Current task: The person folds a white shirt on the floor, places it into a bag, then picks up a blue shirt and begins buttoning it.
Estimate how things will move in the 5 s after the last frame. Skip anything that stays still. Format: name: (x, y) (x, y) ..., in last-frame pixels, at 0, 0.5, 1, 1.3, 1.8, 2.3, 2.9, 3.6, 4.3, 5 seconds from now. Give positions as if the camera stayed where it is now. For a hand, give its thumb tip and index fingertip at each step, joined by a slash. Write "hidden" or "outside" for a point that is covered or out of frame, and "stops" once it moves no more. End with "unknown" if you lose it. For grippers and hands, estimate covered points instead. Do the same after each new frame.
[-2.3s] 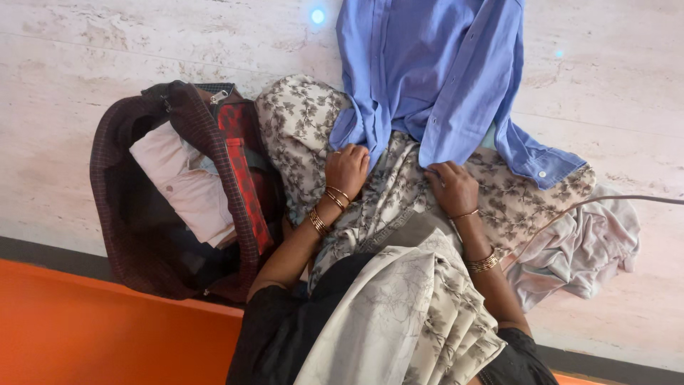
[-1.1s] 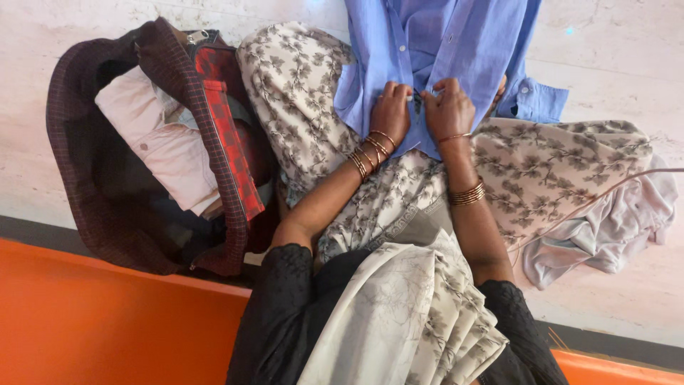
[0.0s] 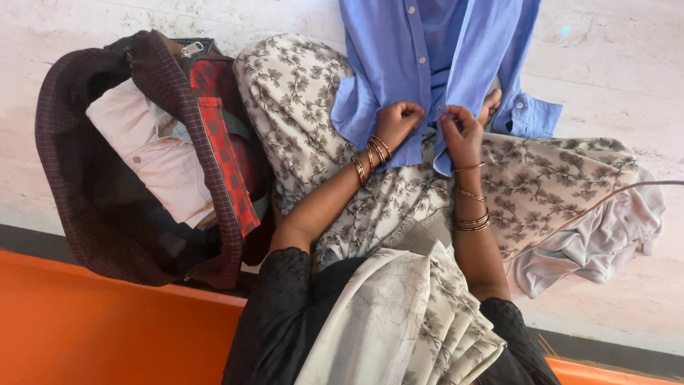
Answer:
blue button-up shirt: (444, 43) (445, 46) outside outside outside outside outside outside outside outside
left hand: (423, 112)/(421, 113) (423, 111)/(423, 113) (424, 108)/(424, 108) (426, 100)/(427, 105) (426, 98)/(427, 98) (431, 94)/(430, 92) (431, 95)/(429, 84) (434, 89)/(429, 88) (435, 89)/(430, 86) (437, 88)/(433, 83)
right hand: (442, 118)/(443, 111) (435, 121)/(437, 113) (433, 113)/(433, 110) (431, 111)/(436, 104) (429, 107)/(438, 105) (428, 110)/(437, 106) (433, 107)/(438, 100) stops

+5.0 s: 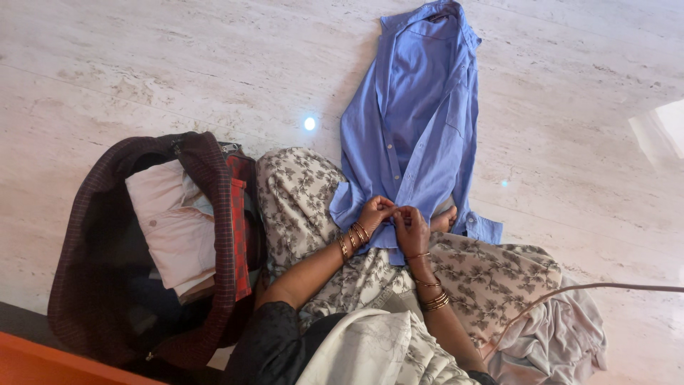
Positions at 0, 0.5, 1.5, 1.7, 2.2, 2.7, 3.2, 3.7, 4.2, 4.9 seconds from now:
blue button-up shirt: (415, 130) (411, 140) (410, 135) (412, 135) (409, 134) (405, 134) (404, 133) (406, 134) (408, 149) (404, 167)
left hand: (397, 205)/(393, 202) (399, 219)/(393, 208) (393, 195)/(387, 191) (390, 197)/(388, 196) (394, 197)/(392, 192) (394, 195)/(389, 190) (396, 195)/(390, 189) (397, 195)/(392, 188) (398, 204)/(393, 195) (395, 227)/(390, 223)
right hand: (396, 212)/(402, 210) (409, 199)/(414, 199) (399, 198)/(406, 198) (397, 200)/(403, 200) (398, 200)/(404, 198) (398, 199)/(401, 199) (397, 200)/(401, 198) (397, 202)/(401, 201) (398, 209)/(398, 211) (400, 198)/(408, 197)

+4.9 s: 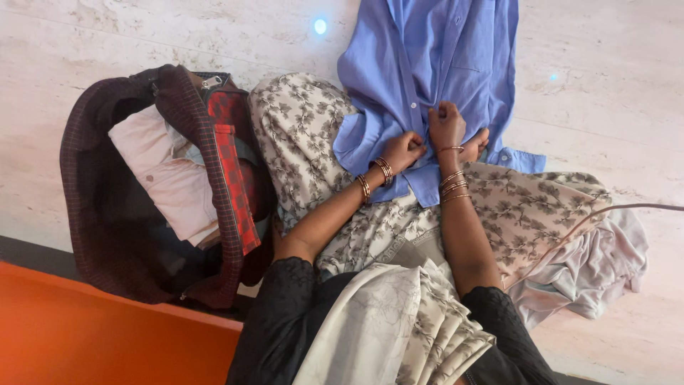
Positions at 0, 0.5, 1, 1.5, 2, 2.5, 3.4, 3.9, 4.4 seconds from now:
blue button-up shirt: (436, 66) (431, 67) (430, 61) (439, 58) (442, 57) (444, 51) (441, 56) stops
left hand: (423, 144)/(418, 139) (417, 103)/(413, 104) (419, 104)/(413, 103) (425, 107)/(422, 97) (429, 99)/(423, 96) (430, 106)/(425, 106) stops

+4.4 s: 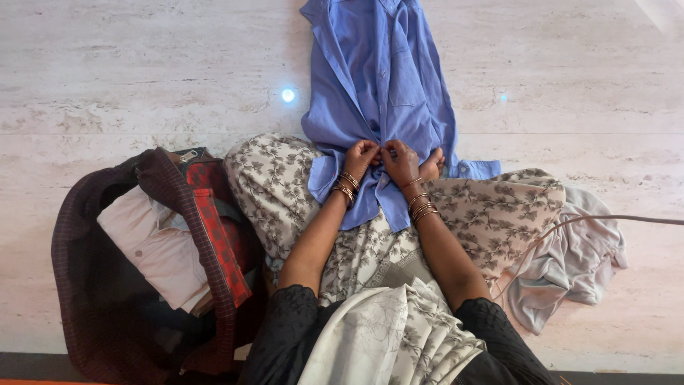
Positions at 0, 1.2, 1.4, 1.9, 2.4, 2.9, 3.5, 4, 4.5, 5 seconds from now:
blue button-up shirt: (378, 105) (373, 113) (375, 118) stops

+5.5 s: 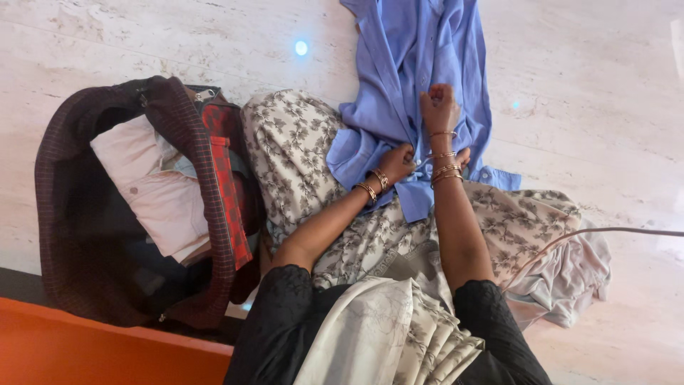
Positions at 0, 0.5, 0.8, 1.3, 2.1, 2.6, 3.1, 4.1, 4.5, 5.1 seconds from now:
left hand: (416, 164)/(413, 153) (409, 139)/(411, 137) (379, 107)/(381, 103) (398, 107)/(394, 104) (396, 115)/(395, 116) (397, 115)/(397, 117) (399, 114)/(400, 115) (402, 115)/(403, 120) stops
right hand: (425, 93)/(434, 90) (405, 105)/(404, 98) (405, 107)/(405, 101) (408, 111)/(408, 104) (406, 117)/(412, 108) (405, 118)/(412, 109) (408, 117)/(420, 101) (406, 126)/(414, 107) stops

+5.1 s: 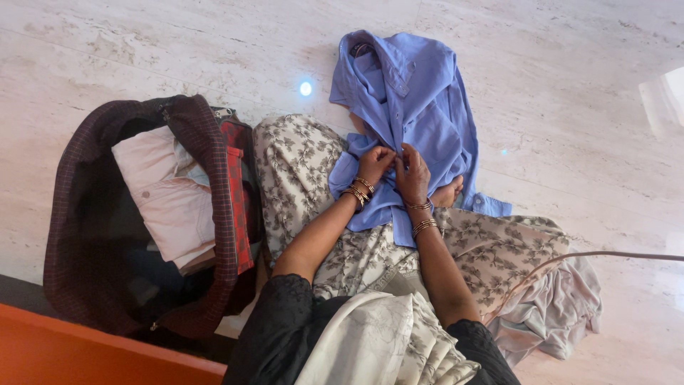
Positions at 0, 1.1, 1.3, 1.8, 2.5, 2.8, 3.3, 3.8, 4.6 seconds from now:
blue button-up shirt: (409, 123) (409, 127) (408, 129) (409, 130) (409, 132) (408, 131) (410, 132) stops
right hand: (400, 157)/(405, 144) (400, 155)/(413, 143) (400, 156)/(412, 145) (402, 158)/(414, 143) (397, 163)/(408, 147) (392, 164)/(403, 145) (401, 160)/(413, 145) (403, 160)/(414, 147) (403, 162)/(417, 150)

